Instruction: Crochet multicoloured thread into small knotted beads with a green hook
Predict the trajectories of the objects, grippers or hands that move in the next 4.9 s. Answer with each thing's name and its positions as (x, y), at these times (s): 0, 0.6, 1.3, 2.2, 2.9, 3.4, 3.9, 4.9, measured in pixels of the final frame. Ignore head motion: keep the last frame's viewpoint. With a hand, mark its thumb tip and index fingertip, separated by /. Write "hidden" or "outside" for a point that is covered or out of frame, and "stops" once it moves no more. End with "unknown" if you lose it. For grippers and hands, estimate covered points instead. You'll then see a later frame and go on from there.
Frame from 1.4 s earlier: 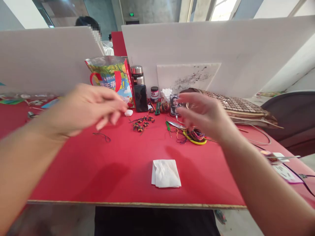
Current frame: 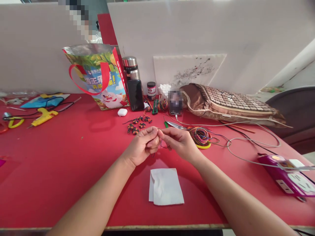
multicoloured thread strands: (161, 139) (150, 141) (161, 138) (166, 129) (164, 138) (154, 138) (155, 141) (160, 147)
left hand: (162, 129)/(161, 138) (151, 125)/(153, 125) (161, 133)/(162, 134) (167, 137)/(169, 133) (162, 134)/(158, 141) (148, 132)/(144, 139) (152, 128)/(145, 134) (161, 151)/(165, 132)
right hand: (157, 135)/(157, 139) (145, 148)/(152, 147) (168, 130)/(169, 115) (164, 130)/(155, 130) (168, 122)/(163, 130) (159, 137)/(161, 141) (158, 136)/(161, 142) (164, 142)/(167, 149)

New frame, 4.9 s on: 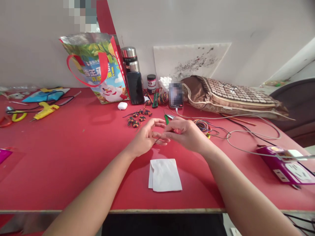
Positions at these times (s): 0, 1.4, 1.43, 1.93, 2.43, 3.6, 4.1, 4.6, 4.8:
green crochet hook: (167, 120) (167, 120) (167, 120) (167, 120) (167, 120) (167, 120) (174, 115) (181, 109) (177, 118)
multicoloured thread strands: (158, 138) (150, 130) (149, 130) (161, 132) (154, 132) (147, 130) (146, 128) (146, 127) (149, 127)
left hand: (160, 142)/(164, 124) (148, 125)/(153, 109) (148, 123)/(153, 108) (166, 136)/(173, 126) (159, 122)/(159, 112) (151, 124)/(152, 114) (150, 125)/(150, 115) (151, 125)/(152, 113) (153, 127)/(156, 114)
right hand: (163, 133)/(166, 139) (165, 120)/(170, 127) (165, 120)/(169, 127) (165, 121)/(173, 128) (157, 132)/(158, 139) (164, 125)/(164, 123) (155, 121)/(158, 115) (179, 107)/(186, 113) (180, 118)/(183, 121)

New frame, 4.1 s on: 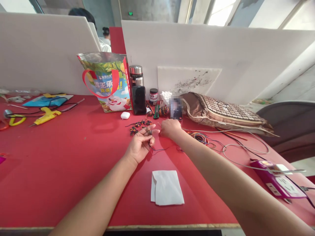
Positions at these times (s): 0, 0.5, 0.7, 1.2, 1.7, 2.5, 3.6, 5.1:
green crochet hook: (179, 128) (186, 124) (183, 132) (183, 140) (177, 136) (183, 136) (186, 133) (185, 137)
multicoloured thread strands: (151, 138) (152, 138) (155, 138) (154, 139) (155, 140) (156, 142) (154, 137) (160, 141)
left hand: (154, 136)/(155, 127) (156, 136)/(158, 125) (159, 138)/(162, 126) (155, 141)/(162, 128) (157, 142)/(163, 130) (157, 142)/(163, 131) (161, 138)/(161, 121) (162, 146)/(170, 133)
right hand: (157, 131)/(160, 126) (184, 121)/(189, 127) (184, 131)/(186, 134) (178, 136)/(175, 138) (179, 132)/(169, 130) (181, 142)/(180, 140) (188, 132)/(182, 123) (182, 135)/(177, 137)

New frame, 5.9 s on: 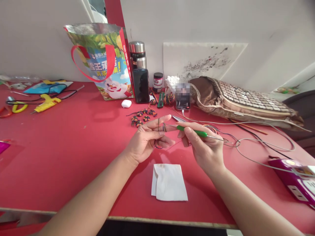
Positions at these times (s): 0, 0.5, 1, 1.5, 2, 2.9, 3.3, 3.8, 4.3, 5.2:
green crochet hook: (192, 131) (192, 137) (193, 134) (191, 134) (192, 134) (191, 135) (190, 133) (192, 133) (197, 130) (207, 134)
multicoloured thread strands: (161, 130) (163, 129) (165, 130) (164, 128) (164, 128) (165, 129) (165, 128) (163, 127) (165, 130) (168, 138)
left hand: (167, 133)/(171, 118) (172, 131)/(177, 124) (174, 131)/(178, 128) (171, 131)/(174, 116) (172, 134)/(175, 113) (165, 133)/(167, 111) (166, 132)/(166, 110) (165, 130)/(166, 108) (167, 133)/(173, 116) (163, 144)/(177, 130)
right hand: (185, 129)/(179, 125) (181, 133)/(173, 129) (182, 130)/(176, 128) (182, 132)/(177, 128) (183, 133)/(177, 128) (182, 133)/(177, 124) (183, 131)/(178, 123) (185, 132)/(178, 125) (193, 128)/(189, 126) (203, 131)/(199, 136)

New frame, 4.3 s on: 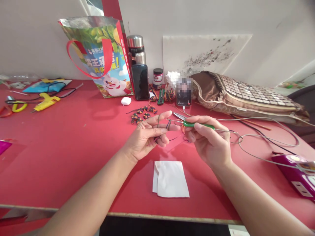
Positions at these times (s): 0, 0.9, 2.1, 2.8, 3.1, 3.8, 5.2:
green crochet hook: (198, 126) (208, 130) (193, 124) (189, 128) (190, 131) (192, 127) (188, 144)
multicoloured thread strands: (165, 127) (168, 135) (166, 128) (166, 127) (166, 129) stops
left hand: (167, 130)/(173, 112) (163, 141)/(177, 127) (171, 132)/(175, 117) (171, 129)/(167, 104) (173, 133)/(174, 107) (175, 137)/(173, 110) (176, 131)/(172, 109)
right hand: (194, 125)/(189, 122) (204, 127)/(200, 132) (192, 122)/(187, 117) (186, 127)/(180, 121) (185, 127)/(181, 126) (186, 124)/(184, 121) (173, 142)/(162, 145)

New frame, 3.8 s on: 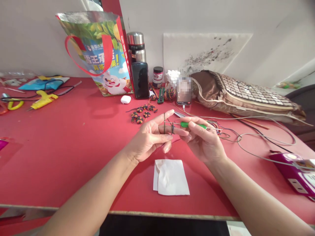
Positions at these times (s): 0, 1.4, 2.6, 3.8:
green crochet hook: (193, 126) (189, 143) (193, 130) (207, 137)
multicoloured thread strands: (170, 128) (170, 128) (168, 129) (175, 143)
left hand: (176, 136)/(174, 108) (178, 130)/(172, 107) (175, 129)/(169, 109) (182, 149)/(182, 127)
right hand: (188, 122)/(185, 120) (174, 140)/(163, 143) (185, 129)/(179, 124) (188, 137)/(190, 144)

